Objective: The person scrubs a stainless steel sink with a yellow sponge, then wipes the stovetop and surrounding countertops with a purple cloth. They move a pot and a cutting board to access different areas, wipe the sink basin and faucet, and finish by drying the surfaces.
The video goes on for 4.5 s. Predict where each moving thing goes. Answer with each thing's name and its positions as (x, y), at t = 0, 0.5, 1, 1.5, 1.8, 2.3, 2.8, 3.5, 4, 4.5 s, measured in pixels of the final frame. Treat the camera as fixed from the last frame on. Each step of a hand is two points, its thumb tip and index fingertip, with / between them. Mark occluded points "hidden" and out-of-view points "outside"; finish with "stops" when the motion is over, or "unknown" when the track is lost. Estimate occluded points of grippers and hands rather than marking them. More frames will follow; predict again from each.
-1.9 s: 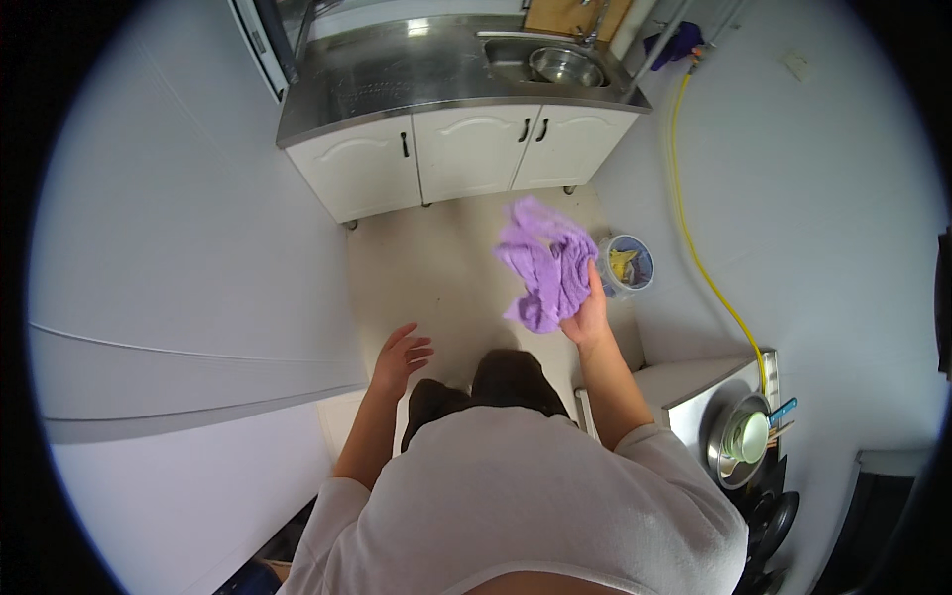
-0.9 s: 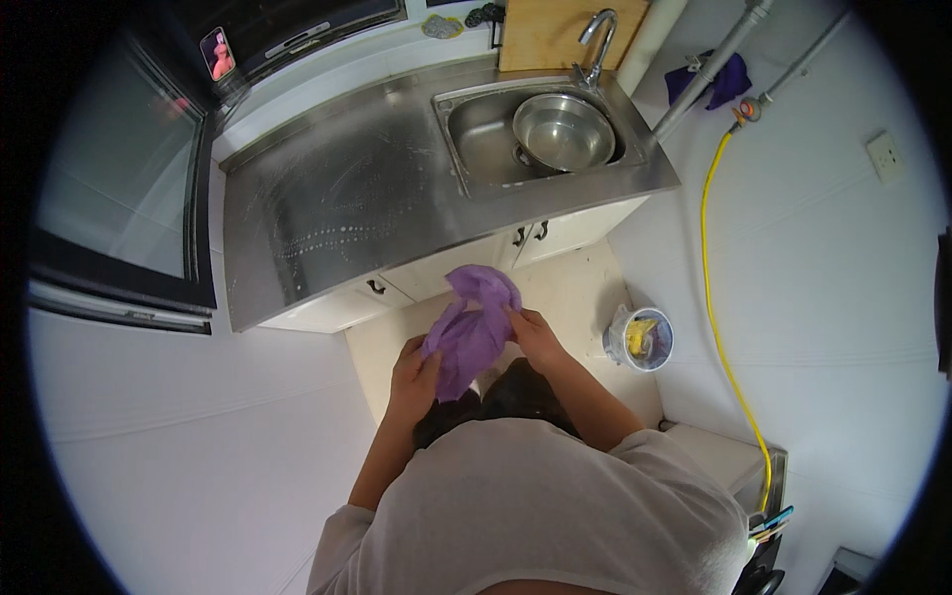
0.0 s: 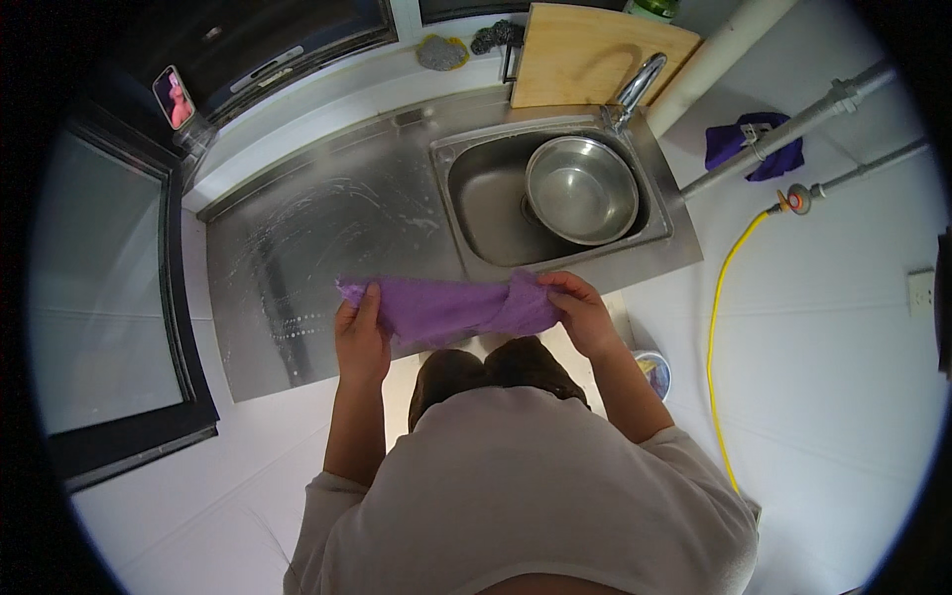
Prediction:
light purple cloth: (451, 308) (463, 278) (486, 261) (493, 308) (430, 304) (415, 308) (364, 318) (261, 332) (253, 330) (245, 263)
left hand: (369, 286)/(378, 283) (399, 264)/(402, 243) (388, 320)/(381, 299) (398, 377)/(399, 368) (407, 368)/(373, 365) (433, 327)/(397, 325) (367, 341)/(338, 371) (248, 365)/(239, 389) (245, 353)/(233, 374) (241, 241)/(218, 246)
right hand: (549, 293)/(540, 275) (535, 259)/(533, 266) (603, 211)/(580, 213) (556, 212)/(554, 210) (462, 294)/(450, 259) (446, 325)/(421, 287) (388, 343)/(355, 311) (258, 373)/(243, 348) (253, 348)/(242, 331) (401, 306)/(389, 284)

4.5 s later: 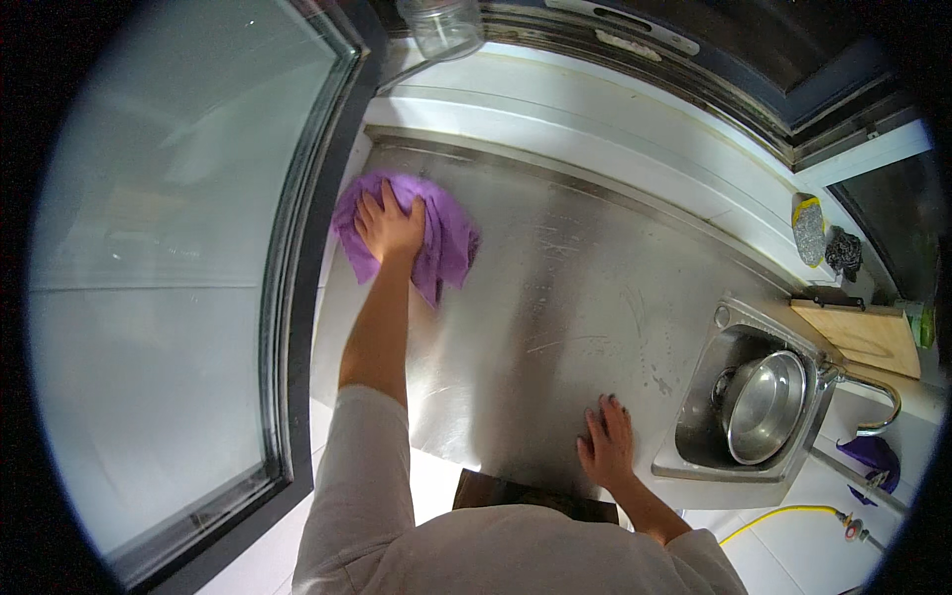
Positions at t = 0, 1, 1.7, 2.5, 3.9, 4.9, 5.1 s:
light purple cloth: (408, 232) (588, 261) (673, 304) (477, 318) (562, 442) (476, 432) (562, 458)
left hand: (418, 200)/(379, 182) (619, 253)/(605, 208) (681, 295)/(694, 276) (493, 333)/(481, 294) (437, 472)/(444, 461) (408, 495)/(414, 484) (441, 489)/(446, 478)
right hand: (584, 440)/(589, 413) (570, 439)/(582, 410) (569, 437)/(584, 407) (580, 436)/(585, 419) (524, 464)/(536, 422) (469, 457)/(441, 448) (547, 483)/(528, 471)

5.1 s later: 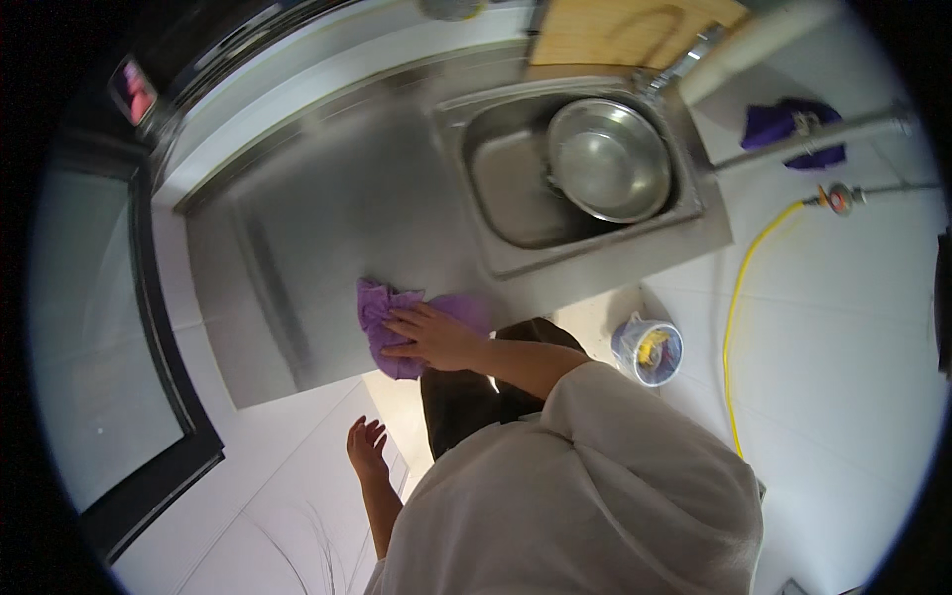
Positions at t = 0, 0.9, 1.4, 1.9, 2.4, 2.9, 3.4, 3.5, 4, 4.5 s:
light purple cloth: (412, 326) (691, 218) (684, 181) (676, 145) (678, 153) (664, 232) (519, 269) (516, 269) (458, 151) (449, 218)
left hand: (361, 427)/(365, 418) (461, 394)/(459, 387) (426, 360)/(414, 352) (413, 337)/(404, 354) (423, 328)/(436, 345) (429, 330)/(446, 348) (434, 334)/(451, 350) stops
right hand: (421, 359)/(386, 354) (682, 221)/(692, 194) unknown

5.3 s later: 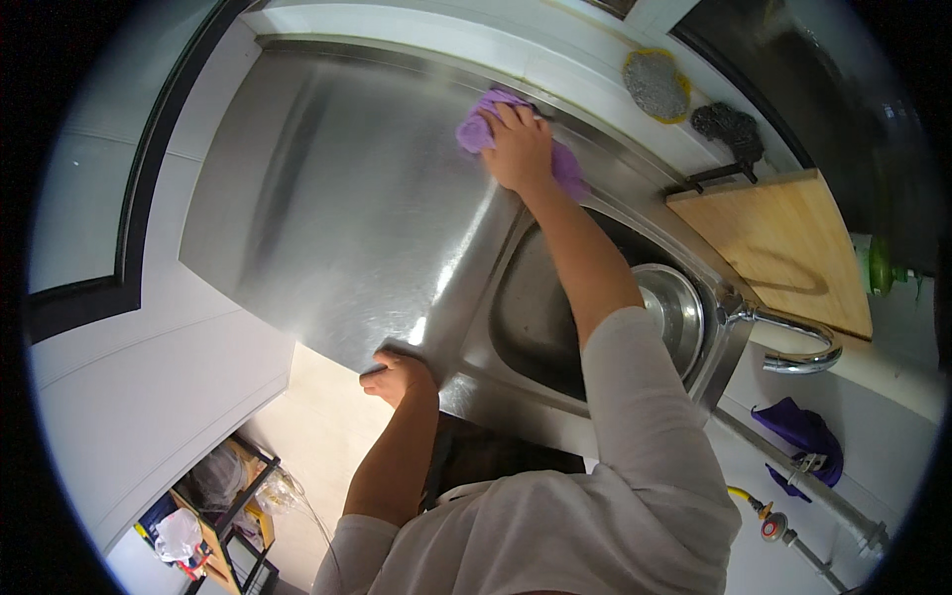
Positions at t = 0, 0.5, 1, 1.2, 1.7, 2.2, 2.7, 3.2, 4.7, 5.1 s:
light purple cloth: (513, 143) (621, 230) (524, 114) (465, 87) (413, 63) (292, 45) (316, 55) (575, 145) (325, 11) (409, 20)
left hand: (376, 352)/(376, 376) (382, 344)/(380, 365) (384, 354)/(387, 376) (386, 356)/(386, 375) (285, 305)/(256, 298) (270, 247)/(242, 230) (263, 245)/(239, 228) (254, 246)/(234, 233) (390, 255)/(371, 223) (387, 253)/(365, 219)
right hand: (486, 146)/(485, 113) (623, 206)/(640, 201) (503, 108)/(497, 93) (441, 87)/(436, 73) (393, 72)/(391, 60) (280, 55)/(281, 49) (296, 57)/(294, 48) (561, 142)/(556, 128) (306, 16)/outside (389, 13)/outside

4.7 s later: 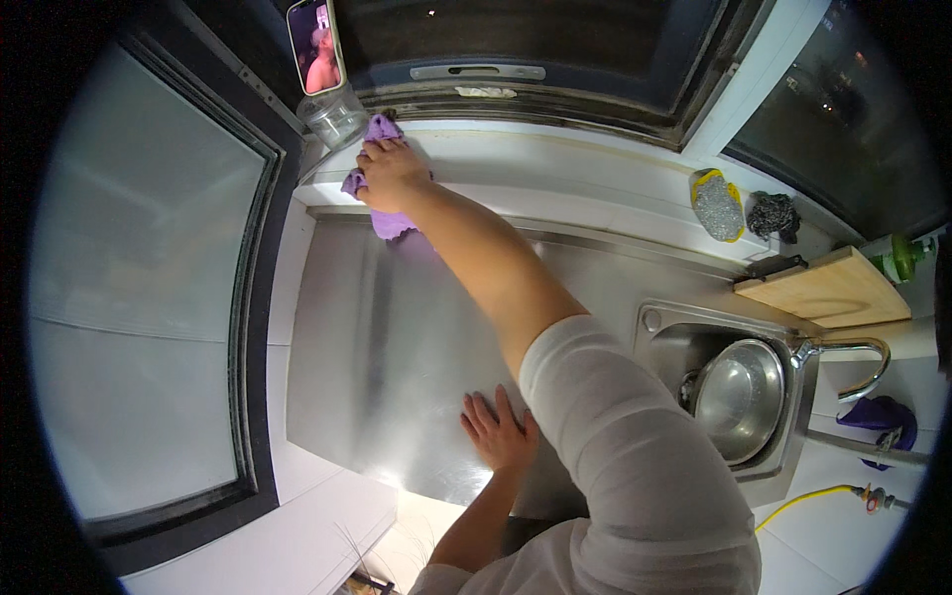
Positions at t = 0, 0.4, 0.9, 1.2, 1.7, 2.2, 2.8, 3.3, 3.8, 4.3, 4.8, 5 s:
light purple cloth: (384, 181) (481, 187) (676, 232) (555, 202) (386, 187) (428, 316) (712, 433) (724, 441) (677, 202) (733, 235) (764, 238) (733, 230)
yellow and silver sponge: (717, 205) (717, 205) (717, 205) (717, 205) (717, 205) (717, 205) (717, 205) (712, 190) (504, 306) (512, 337) stops
dark steel wool scrubber: (772, 217) (772, 217) (772, 217) (772, 217) (772, 217) (772, 217) (772, 217) (752, 216) (557, 303) (561, 351) (567, 355) (569, 353)
left hand: (525, 412)/(499, 388) (523, 412)/(495, 387) (520, 408)/(491, 385) (523, 410)/(495, 387) (528, 412)/(498, 386) (524, 411)/(494, 387) (719, 264)/(720, 215) (721, 204)/(724, 184) (516, 312)/(516, 303) (534, 363)/(533, 346) (539, 368)/(539, 348) (542, 366)/(540, 346)
right hand: (366, 189)/(367, 158) (461, 183)/(465, 152) (663, 217)/(665, 181) (529, 195)/(521, 158) (362, 185)/(371, 156) (429, 275)/(404, 263) (721, 429)/(725, 399) (731, 440)/(738, 409) (662, 216)/(674, 184) (757, 203)/(774, 207) (777, 204)/(794, 212) (752, 203)/(774, 206)

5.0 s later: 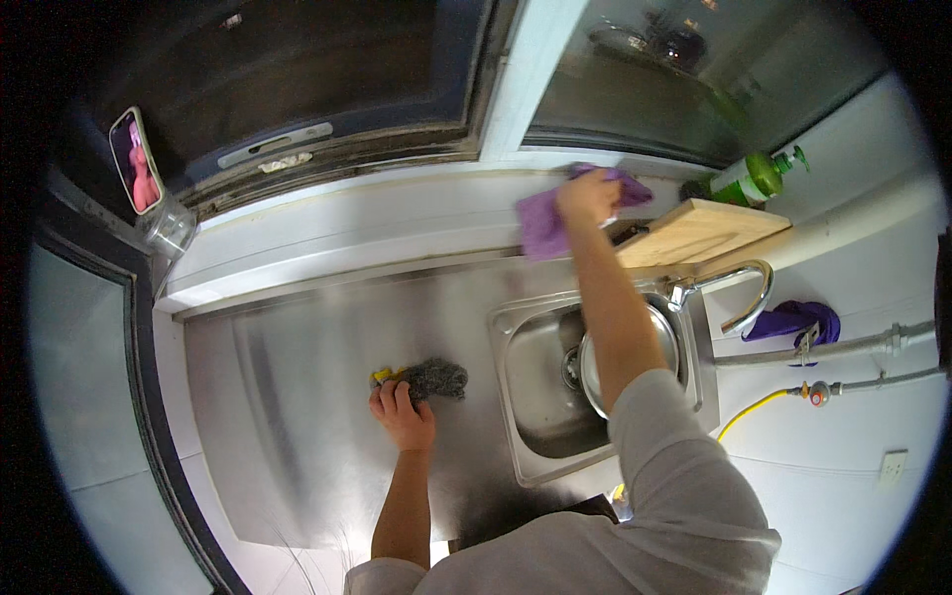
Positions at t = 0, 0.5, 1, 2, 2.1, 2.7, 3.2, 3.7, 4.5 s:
light purple cloth: (565, 210) (500, 360) (626, 447) (596, 407) (564, 388) (512, 281) (628, 279) (641, 270) (666, 263)
yellow and silver sponge: (387, 381) (362, 370) (518, 174) (528, 203) (528, 203) (528, 203) (528, 203) (528, 203) hidden
dark steel wool scrubber: (437, 379) (392, 355) (554, 174) (532, 174) (532, 174) (532, 174) (532, 174) hidden hidden
wooden cutting board: (699, 235) (699, 235) (699, 235) (693, 234) (700, 236) (726, 231) (738, 225) (763, 219) (714, 202)
left hand: (417, 400)/(407, 384) (381, 370)/(373, 356) (535, 197)/(539, 161) (630, 227)/(603, 220) (642, 225)/(613, 228) (747, 190)/(717, 181) (753, 183)/(723, 178) (756, 143)/(739, 151) (720, 107)/(655, 75)
right hand: (579, 178)/(605, 173) (524, 324)/(513, 307) (645, 424)/(637, 409) (615, 379)/(604, 362) (576, 369)/(569, 345) (518, 298)/(515, 288) (651, 249)/(670, 257) (670, 237)/(688, 251) (671, 244)/(681, 246)

